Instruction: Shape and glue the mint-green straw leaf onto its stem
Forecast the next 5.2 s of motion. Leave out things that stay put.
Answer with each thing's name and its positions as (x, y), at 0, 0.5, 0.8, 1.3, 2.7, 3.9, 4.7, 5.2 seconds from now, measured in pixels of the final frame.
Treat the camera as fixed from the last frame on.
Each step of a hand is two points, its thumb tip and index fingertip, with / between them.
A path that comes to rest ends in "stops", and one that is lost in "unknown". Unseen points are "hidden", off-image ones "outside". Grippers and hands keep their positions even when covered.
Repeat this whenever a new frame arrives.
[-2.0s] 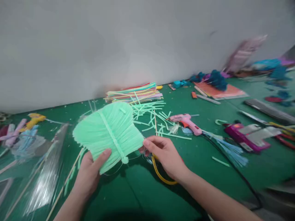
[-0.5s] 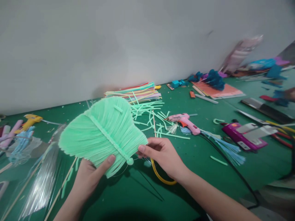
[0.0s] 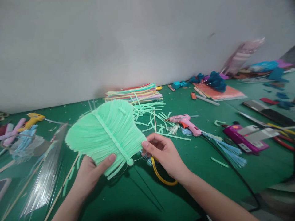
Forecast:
mint-green pipe-cleaner leaf: (108, 134) (113, 133) (121, 121) (117, 120) (118, 121) (118, 121) (118, 122) (120, 119)
left hand: (115, 154)/(113, 143) (105, 152)/(112, 146) (120, 158)/(116, 141) (114, 150)/(109, 141) (104, 148)/(105, 145) (95, 143)/(103, 145) (93, 143)/(103, 143) (108, 147)/(105, 142)
right hand: (142, 142)/(145, 148) (145, 141)/(149, 149) (150, 136)/(152, 144) (142, 144)/(146, 148) (135, 150)/(137, 153) (137, 146)/(136, 149) (138, 146)/(136, 148) (135, 150)/(135, 153)

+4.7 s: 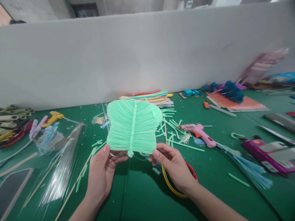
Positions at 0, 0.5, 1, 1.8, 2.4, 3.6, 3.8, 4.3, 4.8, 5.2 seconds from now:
mint-green pipe-cleaner leaf: (134, 126) (135, 123) (135, 126) (136, 126) (134, 127) (155, 151) (155, 153) (154, 150) (152, 152) (152, 152)
left hand: (111, 144)/(118, 145) (123, 148)/(120, 143) (124, 146)/(120, 143) (124, 147)/(122, 144) (127, 148)/(124, 140) (148, 163)/(144, 151) (147, 170)/(144, 152) (141, 162)/(142, 160) (141, 165)/(139, 171) (142, 168)/(140, 174)
right hand: (152, 151)/(150, 153) (149, 155)/(148, 157) (147, 156)/(147, 160) (149, 155)/(148, 158) (148, 156)/(146, 159) (164, 142)/(163, 144) (165, 135)/(168, 142) (166, 128)/(169, 138) (163, 130)/(166, 140) (162, 130)/(163, 139)

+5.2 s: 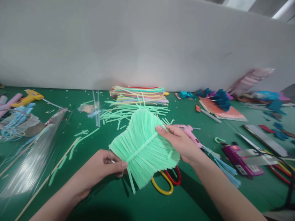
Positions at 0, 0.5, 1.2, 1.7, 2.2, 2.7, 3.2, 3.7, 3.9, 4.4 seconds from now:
mint-green pipe-cleaner leaf: (142, 148) (139, 147) (132, 129) (118, 117) (120, 118) (120, 118) (123, 116) stops
left hand: (129, 164)/(126, 170) (127, 162)/(128, 159) (123, 151)/(124, 159) (115, 145)/(119, 141) (116, 145)/(119, 144) (110, 140)/(112, 149) (103, 137)/(106, 143) (99, 136)/(108, 141) (99, 134)/(109, 136) (101, 135)/(108, 137)
right hand: (156, 127)/(155, 136) (156, 119)/(150, 126) (153, 128)/(158, 142) (134, 158)/(133, 153) (137, 151)/(134, 156) (137, 151)/(134, 156) (139, 149)/(136, 155) (141, 147)/(140, 155) (142, 146)/(141, 152) (143, 144)/(140, 150)

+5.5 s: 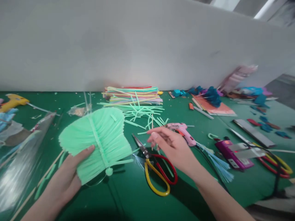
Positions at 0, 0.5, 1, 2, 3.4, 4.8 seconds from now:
mint-green pipe-cleaner leaf: (98, 141) (104, 147) (107, 148) (113, 151) (113, 149) (97, 136)
left hand: (99, 149)/(98, 137) (106, 154)/(100, 140) (107, 152)/(104, 141) (113, 156)/(110, 141) (113, 154)/(111, 141) (113, 156)/(103, 136)
right hand: (152, 135)/(148, 137) (136, 162)/(136, 159) (133, 168)/(129, 158) (124, 173)/(125, 170) (124, 173)/(125, 174) (131, 163)/(137, 145)

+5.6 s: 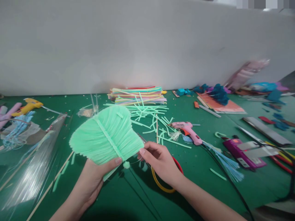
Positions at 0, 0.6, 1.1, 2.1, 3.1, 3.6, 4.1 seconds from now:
left hand: (123, 155)/(115, 137) (123, 156)/(110, 135) (121, 156)/(109, 134) (121, 157)/(111, 135) (123, 156)/(117, 141) stops
right hand: (139, 149)/(140, 157) (141, 147)/(140, 156) (142, 146)/(141, 158) (139, 150)/(142, 156) (126, 173)/(127, 161) (127, 173)/(129, 165) (129, 166)/(130, 163)

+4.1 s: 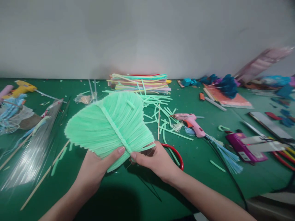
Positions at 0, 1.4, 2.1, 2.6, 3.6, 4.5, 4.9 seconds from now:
mint-green pipe-cleaner leaf: (112, 126) (118, 135) (112, 145) (112, 143) stops
left hand: (125, 146)/(116, 129) (116, 168)/(111, 167) (113, 174)/(115, 165) (113, 171)/(115, 164) (99, 180)/(100, 177) (115, 173)/(114, 173) (114, 173)/(115, 173)
right hand: (129, 155)/(130, 152) (136, 145)/(139, 154) (120, 172)/(122, 166) (119, 168)/(119, 166) (122, 168)/(122, 167) (126, 165)/(127, 167) (126, 166)/(126, 168)

